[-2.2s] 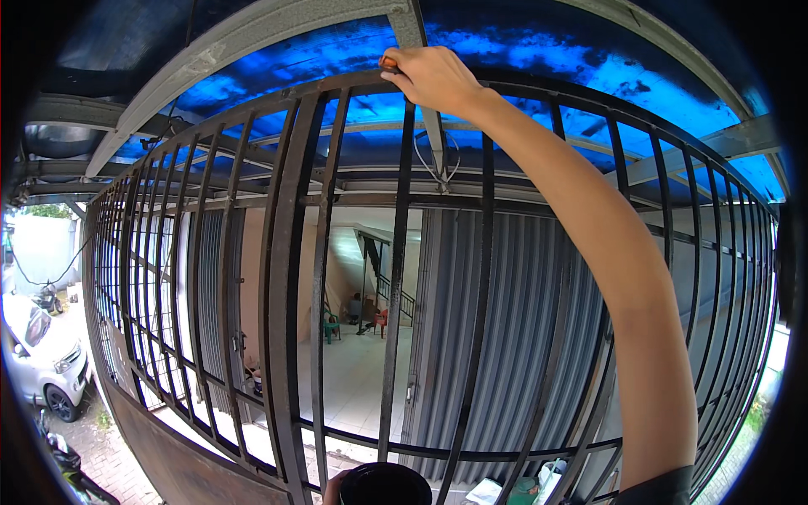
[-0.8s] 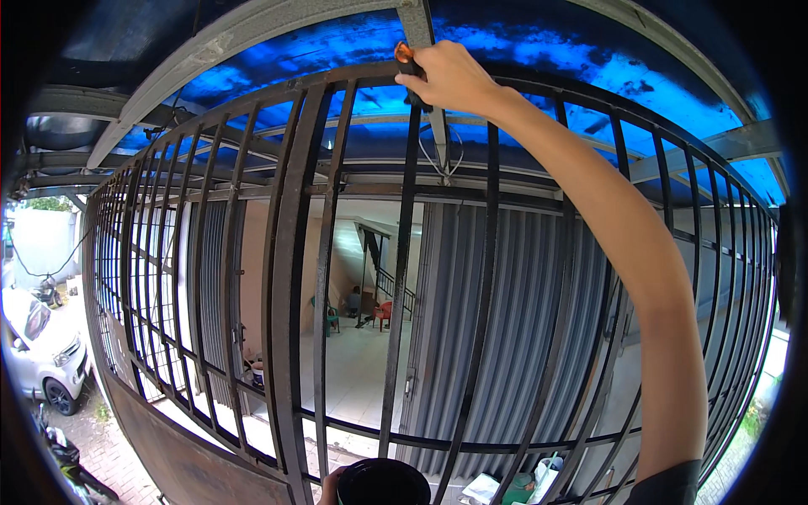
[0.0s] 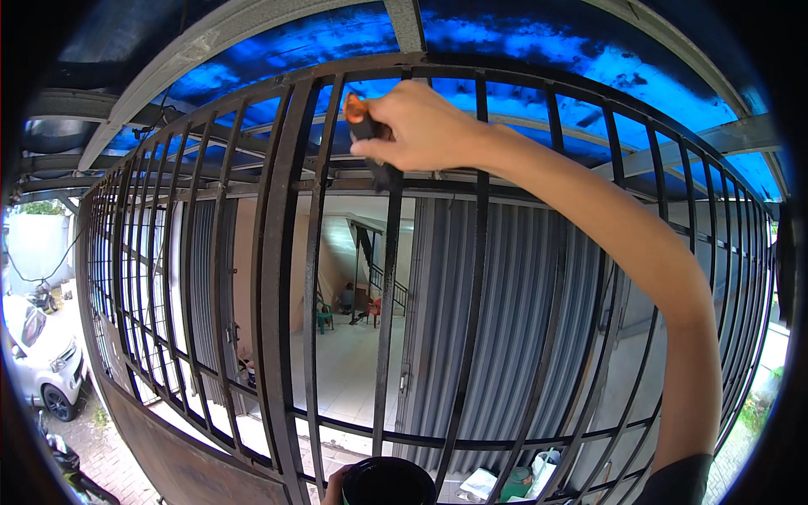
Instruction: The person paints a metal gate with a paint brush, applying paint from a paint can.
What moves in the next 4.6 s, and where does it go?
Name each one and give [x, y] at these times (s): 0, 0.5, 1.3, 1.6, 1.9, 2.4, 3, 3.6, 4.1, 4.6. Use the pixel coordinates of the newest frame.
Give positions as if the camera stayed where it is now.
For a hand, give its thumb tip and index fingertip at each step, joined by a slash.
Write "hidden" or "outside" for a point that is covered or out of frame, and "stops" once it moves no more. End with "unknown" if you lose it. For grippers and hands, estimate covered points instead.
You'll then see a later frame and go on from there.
paint brush with orange-tipped handle: [367, 134] [389, 31] [433, 39] [442, 13] [346, 33] [459, 35] [398, 98] outside outside [454, 476]
open can of black paint: [388, 485] [383, 479] [402, 479] [399, 480] [389, 480] [391, 483] [380, 497] outside outside outside
left hand: outside/[362, 470] outside/[359, 468] outside/[374, 469] outside/[372, 472] outside/[363, 475] outside/[365, 476] outside/[353, 474] outside/[362, 493] outside/[373, 495] outside/[367, 489]
right hand: [363, 147]/[377, 131] [381, 31]/[391, 21] [428, 31]/[440, 35] [435, 23]/[439, 14] [347, 39]/[353, 37] [448, 29]/[459, 31] [384, 92]/[392, 98] outside outside [453, 469]/[451, 473]

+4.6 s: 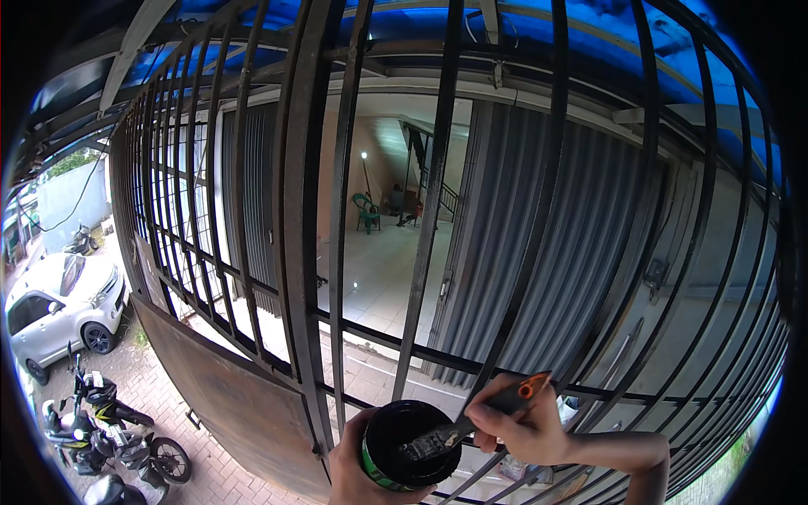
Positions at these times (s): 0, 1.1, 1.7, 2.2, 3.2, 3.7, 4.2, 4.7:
paint brush with orange-tipped handle: [477, 417] [486, 451] [491, 423] [452, 50] outside outside outside outside
open can of black paint: [409, 449] [404, 456] [396, 431] [380, 411] [355, 412] [355, 415] [368, 414] [365, 420]
left hand: [435, 483]/[379, 412] [424, 489]/[371, 418] [414, 479]/[360, 415] [405, 466]/[356, 404] [389, 475]/[335, 416] [386, 475]/[334, 417] [392, 479]/[341, 420] [394, 482]/[341, 422]
right hand: [478, 409]/[475, 412] [472, 456]/[478, 447] [485, 429]/[487, 422] [469, 37]/[464, 42] outside outside outside outside

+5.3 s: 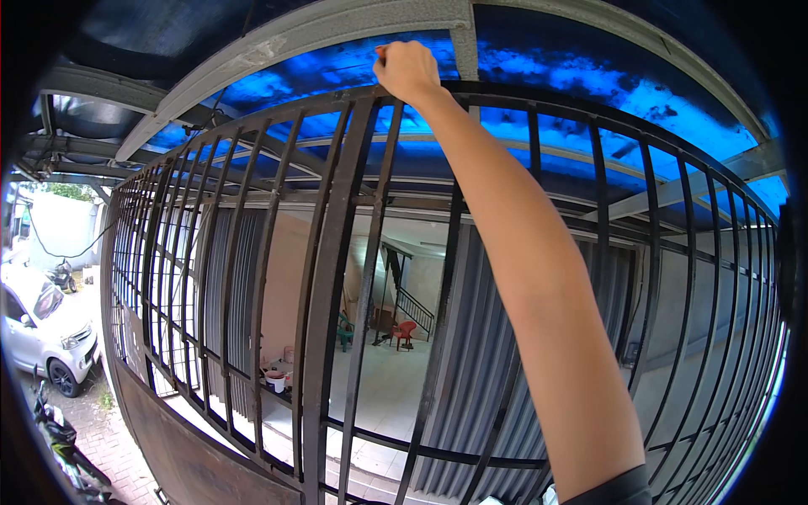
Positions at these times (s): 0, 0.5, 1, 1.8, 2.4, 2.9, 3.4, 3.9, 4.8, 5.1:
paint brush with orange-tipped handle: [383, 58] [401, 59] [403, 48] [449, 62] [499, 58] [425, 66] [384, 78] [382, 94] [387, 103] [376, 116]
open can of black paint: hidden hidden hidden outside outside outside [383, 481] [366, 441] [361, 413] [361, 418]
left hand: outside outside outside outside outside outside outside [392, 496]/[338, 428] [383, 449]/[345, 378] [386, 455]/[346, 375]
right hand: [378, 61]/[384, 62] [395, 55]/[404, 63] [397, 52]/[408, 54] [439, 57]/[453, 64] [498, 63]/[501, 60] [414, 78]/[428, 72] [379, 91]/[393, 80] [376, 99]/[388, 93] [380, 107]/[386, 101] [369, 123]/[386, 115]

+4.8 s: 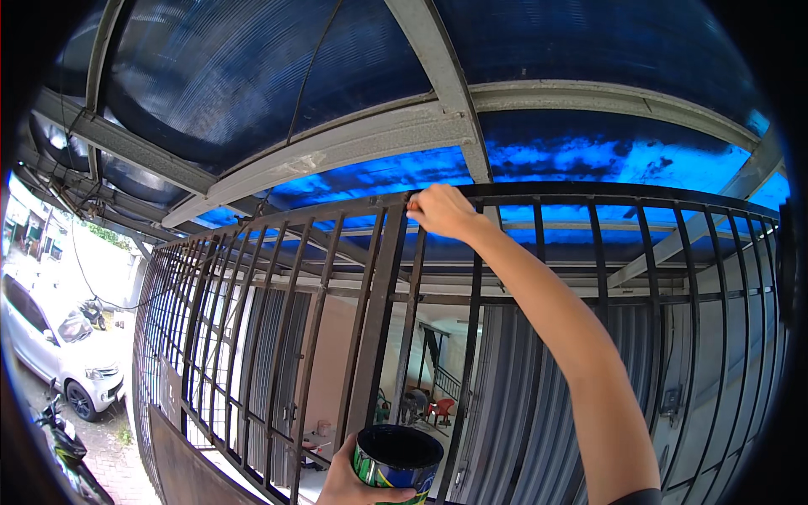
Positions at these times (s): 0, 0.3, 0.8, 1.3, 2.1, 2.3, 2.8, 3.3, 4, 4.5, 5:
paint brush with orange-tipped handle: [415, 208] [407, 221] [402, 262] [406, 224] [394, 270] [393, 263] [416, 190] [414, 196] [413, 244] [383, 286] [389, 300]
open can of black paint: [396, 466] [397, 468] [387, 472] [394, 476] [394, 480] [394, 479] [388, 483] [389, 487] [395, 496] [387, 495] [387, 499]
left hand: [414, 493]/[384, 439] [415, 496]/[385, 435] [406, 502]/[376, 443] [413, 504]/[383, 446] outside/[383, 448] outside/[386, 448] outside/[380, 453] outside/[382, 457] outside/[392, 465] outside/[383, 465] outside/[380, 469]
right hand: [410, 212]/[415, 205] [402, 228]/[415, 220] [399, 262]/[405, 254] [405, 226]/[410, 222] [395, 266]/[404, 258] [393, 268]/[402, 260] [410, 194]/[420, 189] [412, 201]/[417, 197] [403, 251]/[418, 243] [385, 300]/[401, 287] [398, 300]/[403, 291]

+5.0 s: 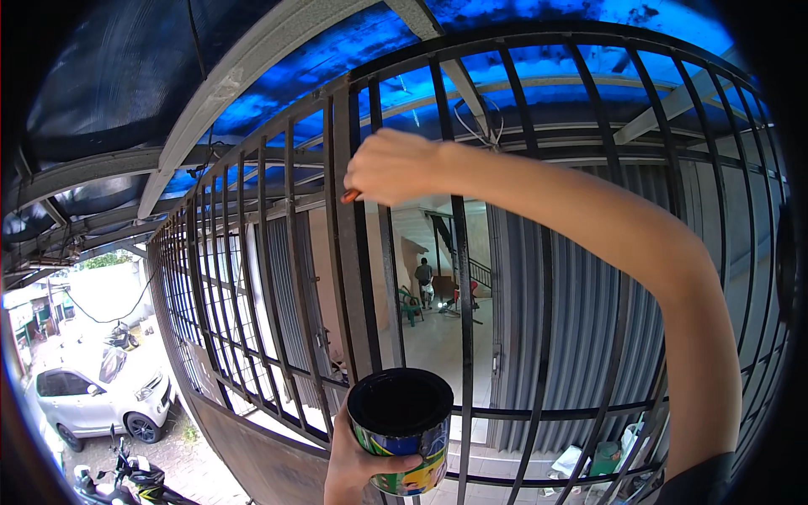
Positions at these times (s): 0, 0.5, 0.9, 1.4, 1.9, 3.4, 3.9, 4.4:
paint brush with orange-tipped handle: [355, 193] [333, 119] [349, 159] [352, 244] [351, 243] [364, 183] [362, 224] [355, 276]
right hand: [364, 190]/[369, 179] [345, 137]/[357, 123] [346, 177]/[367, 160] [361, 242]/[373, 228] [363, 229]/[369, 218] [361, 191]/[373, 182] [362, 237]/[383, 226] [368, 272]/[377, 262]

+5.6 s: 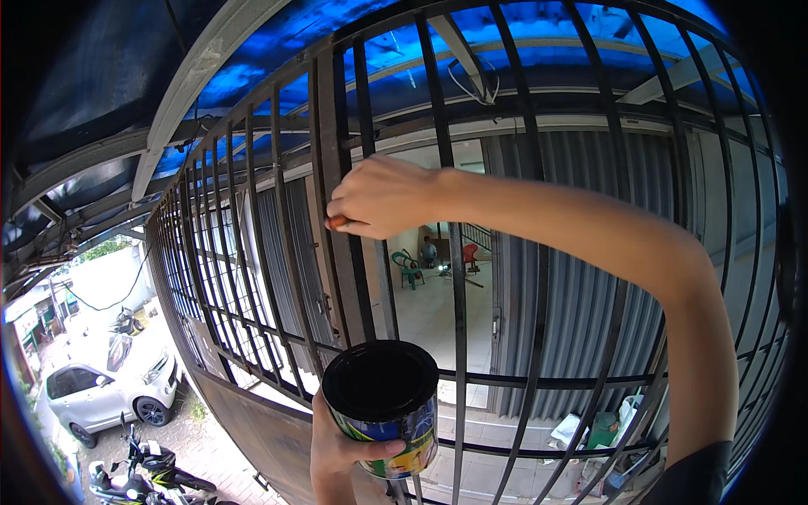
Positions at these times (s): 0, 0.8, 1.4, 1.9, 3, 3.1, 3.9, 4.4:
paint brush with orange-tipped handle: [341, 221] [355, 136] [348, 120] [350, 139] [383, 103] [392, 106] [400, 98] [378, 88]
open can of black paint: hidden [385, 407] [388, 409] [390, 407] [400, 413] [401, 413] [413, 411] [421, 408]
right hand: [351, 218]/[357, 206] [354, 143]/[367, 136] [343, 132]/[360, 124] [342, 153]/[368, 143] [372, 108]/[378, 97] [381, 108]/[389, 96] [387, 83]/[399, 88] [366, 84]/[383, 85]

